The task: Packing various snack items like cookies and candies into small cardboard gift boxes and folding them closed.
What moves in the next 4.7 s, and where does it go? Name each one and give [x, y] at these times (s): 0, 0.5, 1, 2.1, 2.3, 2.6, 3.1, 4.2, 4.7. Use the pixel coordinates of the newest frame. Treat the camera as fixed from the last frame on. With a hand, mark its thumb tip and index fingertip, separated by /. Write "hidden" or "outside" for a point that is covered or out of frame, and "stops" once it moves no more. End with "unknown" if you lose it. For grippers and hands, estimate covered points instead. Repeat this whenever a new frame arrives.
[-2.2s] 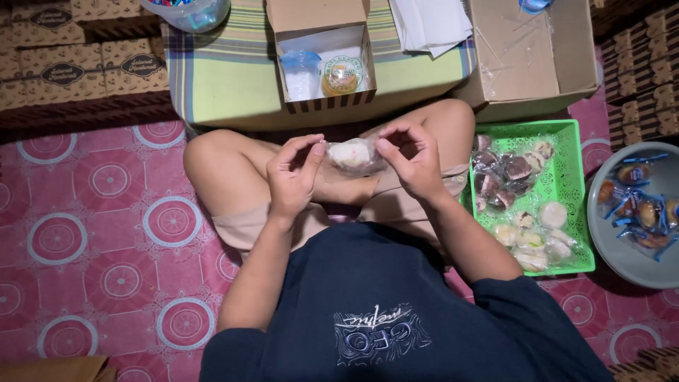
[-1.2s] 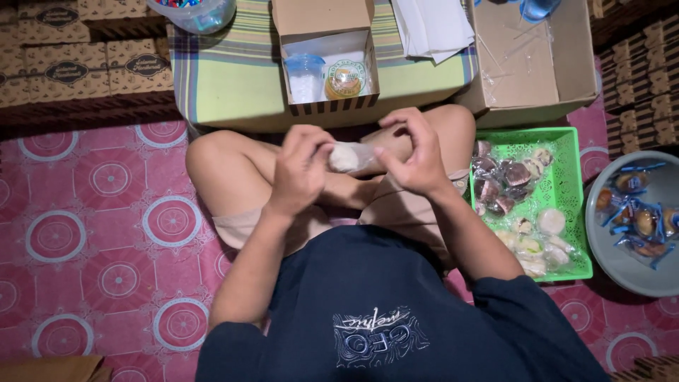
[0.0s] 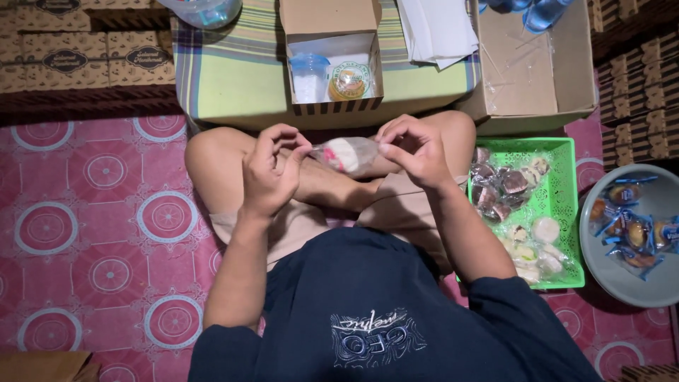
plastic-wrapped white and pink cake: [344, 155] [346, 141] [340, 134] [325, 150] [322, 157] [325, 149] [345, 143] [333, 134] [343, 136]
left hand: [309, 145]/[296, 130] [323, 161]/[322, 145] [317, 152]/[313, 137] [309, 158]/[307, 147] [296, 147]/[297, 142] [308, 135]/[311, 131] [323, 140]/[314, 108] [313, 117]/[297, 95] [316, 140]/[315, 125]
right hand: [381, 147]/[385, 144] [387, 123]/[388, 122] [372, 155]/[374, 96] [346, 158]/[345, 153] [360, 152]/[358, 150] [365, 152]/[364, 148] [367, 126]/[363, 122] [374, 124]/[372, 117] [366, 123]/[362, 119]

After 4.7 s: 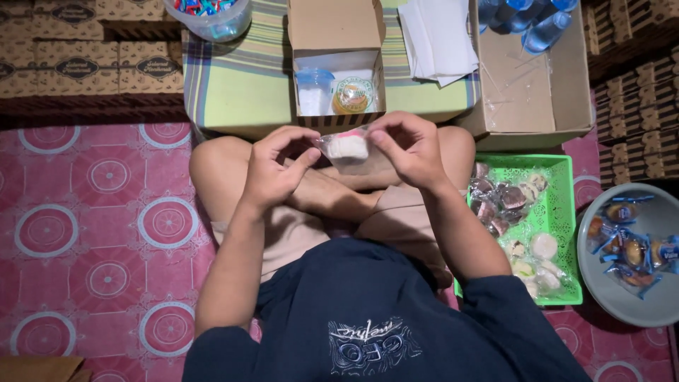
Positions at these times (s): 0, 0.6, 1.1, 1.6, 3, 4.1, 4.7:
plastic-wrapped white and pink cake: [346, 145] [339, 129] [362, 93] [359, 80] [354, 74] [357, 90] [358, 93]
left hand: [320, 148]/[319, 134] [316, 128]/[318, 125] [329, 122]/[304, 87] [340, 74]/[339, 68] [344, 62]/[335, 26] [344, 71]/[345, 59] [349, 101]/[340, 84]
right hand: [368, 133]/[364, 129] [376, 120]/[377, 116] [398, 84]/[395, 80] [396, 73]/[398, 65] [373, 56]/[379, 31] [374, 65]/[371, 57] [377, 106]/[377, 72]

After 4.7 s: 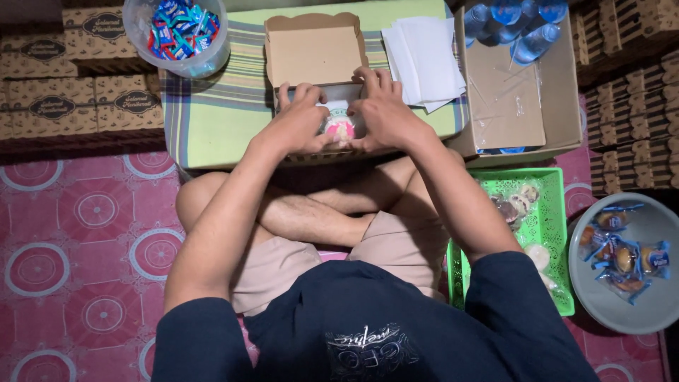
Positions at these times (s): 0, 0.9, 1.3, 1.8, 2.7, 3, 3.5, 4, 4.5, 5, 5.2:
plastic-wrapped white and pink cake: [339, 129] [336, 102] [335, 105] [333, 107] [330, 102] stops
small red and blue wrapped candy: hidden hidden hidden hidden hidden hidden hidden hidden [245, 31] [337, 122] [342, 121]
left hand: [330, 138]/[320, 121] [324, 103]/[302, 94] [335, 122]/[317, 94] [334, 122]/[310, 100] [328, 113]/[307, 97] [218, 47]/[215, 28] [164, 36]/[155, 20] [170, 30]/[161, 18] [248, 41]/[243, 23] [331, 115]/[329, 115] [333, 119]/[325, 122]
right hand: [359, 142]/[356, 108] [349, 109]/[354, 93] [352, 116]/[349, 90] [352, 120]/[359, 89] [346, 106]/[347, 90] [391, 107]/[385, 94] [396, 109]/[393, 102] [395, 112]/[393, 104] stops

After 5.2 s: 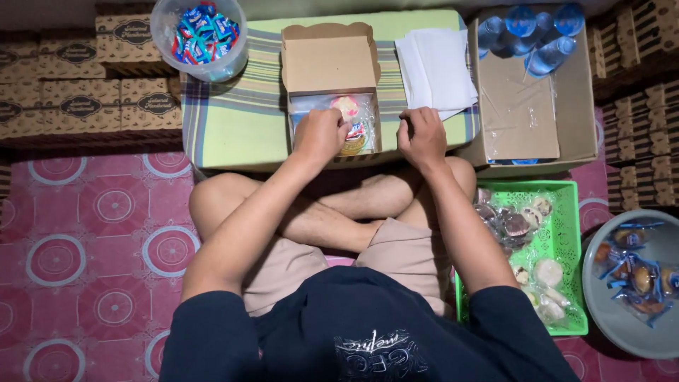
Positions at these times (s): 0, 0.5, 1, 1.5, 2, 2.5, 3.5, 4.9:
patterned brown cardboard gift box: [333, 110] [333, 110] [340, 112] [338, 111] [341, 108] [342, 108] [336, 121] [142, 154]
left hand: [347, 127]/[339, 130] [303, 89]/[297, 85] [296, 76]/[300, 84] [301, 77]/[297, 85] [283, 107]/[291, 88] [277, 107]/[291, 79] [334, 154]/[314, 115] [172, 184]/[158, 185]
right hand: [403, 122]/[402, 116] [404, 119]/[402, 117] [387, 62]/[388, 73] [377, 67]/[375, 69] [388, 102]/[385, 75] [397, 95]/[396, 88] [363, 137]/[370, 103] [272, 231]/[272, 187]

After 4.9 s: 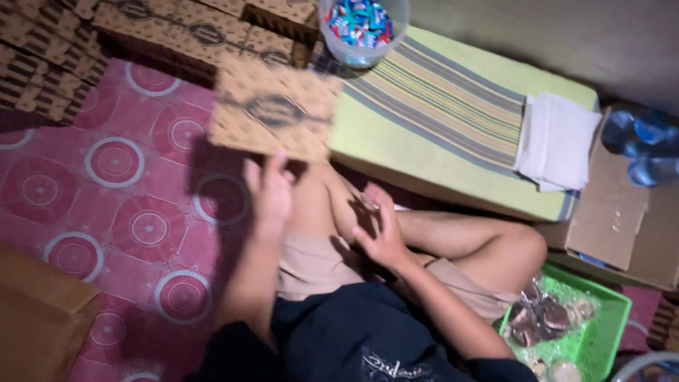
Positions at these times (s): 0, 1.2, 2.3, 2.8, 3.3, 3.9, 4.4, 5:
patterned brown cardboard gift box: [274, 110] outside hidden hidden hidden hidden hidden hidden
patterned brown cardboard gift box: hidden hidden outside outside outside [491, 142] [424, 144] [418, 138]
left hand: [285, 148]/[267, 142] outside/[215, 6] unknown
right hand: [349, 230]/[367, 191] [354, 233]/[363, 207] outside outside outside [522, 196]/[532, 186] [448, 196]/[451, 187] [415, 209]/[439, 188]

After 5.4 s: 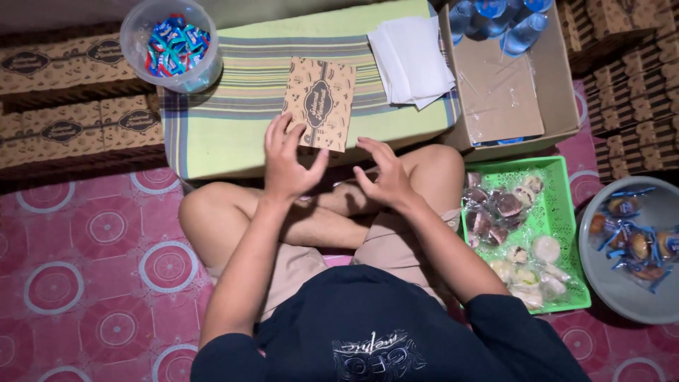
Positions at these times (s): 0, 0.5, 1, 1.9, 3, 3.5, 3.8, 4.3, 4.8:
patterned brown cardboard gift box: [319, 104] [317, 108] [310, 120] [306, 114] stops
white paper napkin: hidden hidden hidden [414, 58] [366, 164] [372, 190] [354, 240] [339, 235] [328, 229]
left hand: [330, 152]/[306, 124] [330, 163]/[298, 118] [222, 100]/[247, 103] [279, 128]/[264, 116] [323, 196]/[352, 174] [331, 208]/[330, 185] [331, 241]/[317, 200] [310, 244]/[288, 201] [297, 239]/[274, 216]
right hand: [356, 169]/[357, 144] [340, 187]/[344, 147] [338, 198]/[334, 164] [425, 89]/[426, 87] [415, 170]/[403, 168] [439, 193]/[415, 171] [417, 225]/[369, 198] [366, 215]/[369, 202] [366, 219]/[368, 214]

